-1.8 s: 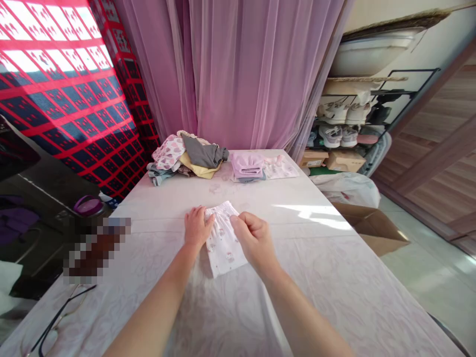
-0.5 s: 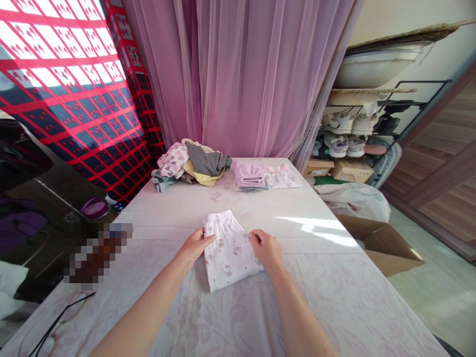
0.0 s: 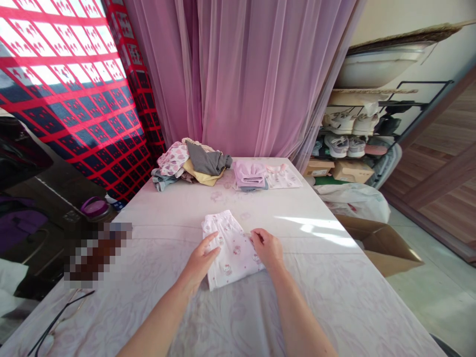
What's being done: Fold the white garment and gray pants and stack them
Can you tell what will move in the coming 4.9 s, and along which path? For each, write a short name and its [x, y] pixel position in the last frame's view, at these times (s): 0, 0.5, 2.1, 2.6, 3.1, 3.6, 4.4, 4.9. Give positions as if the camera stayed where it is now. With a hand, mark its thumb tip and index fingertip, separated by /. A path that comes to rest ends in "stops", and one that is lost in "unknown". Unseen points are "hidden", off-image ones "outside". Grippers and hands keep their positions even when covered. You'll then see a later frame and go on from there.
white patterned garment: [231, 251] [234, 247] hidden [252, 168] [251, 165] [250, 163] [252, 169] [252, 169]
left hand: [223, 247]/[216, 232] [223, 251]/[217, 230] [184, 230]/[187, 224] stops

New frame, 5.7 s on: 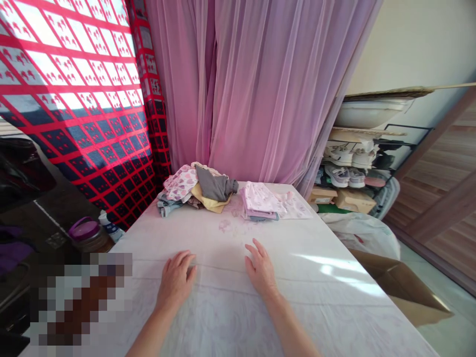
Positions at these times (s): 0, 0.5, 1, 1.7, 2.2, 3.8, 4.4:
gray pants with ruffled cuffs: [215, 185] [215, 185] [215, 185] [215, 185] [215, 185] [195, 230] [198, 238]
left hand: [191, 266]/[195, 257] [191, 268]/[194, 258] [192, 268]/[196, 257] [192, 269]/[197, 259] [193, 261]/[196, 255] [155, 197]/[167, 203] [183, 248]/[172, 233]
right hand: [250, 259]/[244, 248] [252, 264]/[244, 262] [254, 271]/[245, 268] [254, 257]/[249, 253] [252, 247]/[249, 246] [246, 252]/[239, 251] [234, 254]/[228, 250]

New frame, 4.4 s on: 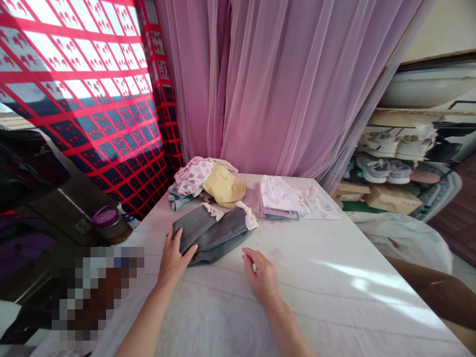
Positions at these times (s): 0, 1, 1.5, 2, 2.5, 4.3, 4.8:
gray pants with ruffled cuffs: [209, 234] [234, 245] [229, 247] [202, 233] [195, 241] [195, 254] [197, 269]
left hand: [193, 244]/[182, 228] [194, 263]/[203, 270] [212, 235]/[210, 227] [171, 220]/[171, 215] [170, 245]/[145, 236] [162, 230]/[155, 234] [152, 256]/[147, 236]
right hand: [248, 256]/[240, 251] [291, 252]/[300, 246] [312, 259]/[320, 262] [300, 256]/[297, 249] [234, 338]/[232, 327] [272, 268]/[278, 287] [303, 274]/[308, 292]

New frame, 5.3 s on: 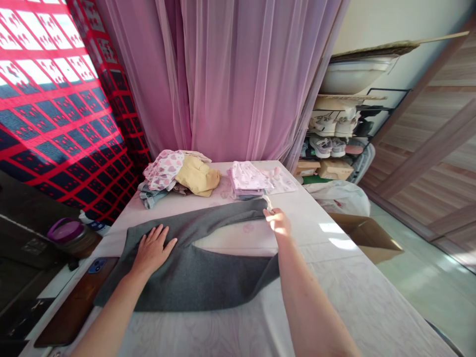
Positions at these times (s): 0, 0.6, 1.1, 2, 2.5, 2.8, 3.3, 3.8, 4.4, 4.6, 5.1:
gray pants with ruffled cuffs: [184, 260] [185, 231] stops
left hand: [171, 239]/[167, 229] [174, 239]/[166, 226] [174, 238]/[166, 226] [171, 237]/[167, 228] [170, 236]/[166, 226] [169, 238]/[167, 227] [170, 236]/[168, 226] [172, 224]/[170, 216] [174, 217]/[171, 210] stops
right hand: [265, 210]/[267, 212] [263, 219]/[276, 208] [249, 256]/[252, 267] [250, 250]/[252, 263] [251, 250]/[250, 261] [251, 251]/[250, 262] [251, 251]/[250, 261] [245, 238]/[245, 248] [243, 230]/[243, 238] stops

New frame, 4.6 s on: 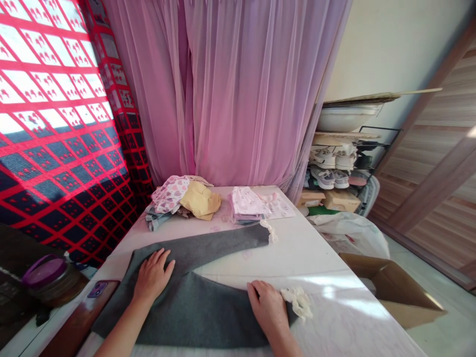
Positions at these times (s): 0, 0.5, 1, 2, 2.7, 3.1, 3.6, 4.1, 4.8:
left hand: [170, 262]/[168, 252] [170, 261]/[167, 251] [171, 260]/[168, 250] [163, 290]/[169, 280] [161, 290]/[167, 280] [161, 289]/[167, 279] [161, 288]/[166, 279] [161, 291]/[163, 278] [162, 288]/[167, 274]
right hand: [251, 283]/[250, 294] [249, 281]/[249, 292] [249, 290]/[251, 298] [248, 294]/[247, 295] [250, 299]/[247, 297] [250, 295]/[247, 296] stops

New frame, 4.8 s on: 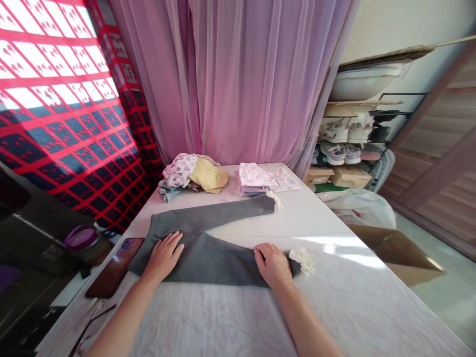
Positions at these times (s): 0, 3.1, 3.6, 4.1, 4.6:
left hand: [180, 245]/[182, 236] [161, 215]/[155, 209] [199, 233]/[205, 228] [202, 234]/[208, 231] [211, 230]/[213, 227]
right hand: [258, 250]/[254, 253] [246, 215]/[244, 219] [206, 241]/[203, 240] [223, 231]/[220, 237] unknown

